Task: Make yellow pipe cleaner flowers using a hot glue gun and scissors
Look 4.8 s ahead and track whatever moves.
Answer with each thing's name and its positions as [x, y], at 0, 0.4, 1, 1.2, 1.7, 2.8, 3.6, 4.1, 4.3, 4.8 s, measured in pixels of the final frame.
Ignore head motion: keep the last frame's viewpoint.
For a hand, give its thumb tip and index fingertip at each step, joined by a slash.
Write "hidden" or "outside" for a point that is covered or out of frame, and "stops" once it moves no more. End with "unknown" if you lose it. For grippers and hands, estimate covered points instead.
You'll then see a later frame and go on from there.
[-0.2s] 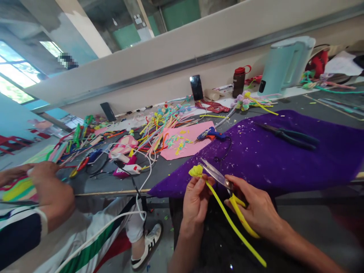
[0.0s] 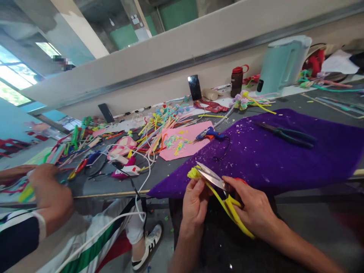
yellow-handled scissors: [226, 192] [225, 194] [225, 194] [225, 195] [225, 194] [220, 176] [231, 192] [226, 200] stops
right hand: [233, 200]/[224, 179] [233, 201]/[224, 180] [234, 203]/[223, 182] [234, 203]/[223, 183] [234, 202]/[223, 183] [212, 192]/[211, 173] [226, 204]/[222, 181] [226, 211]/[222, 187] stops

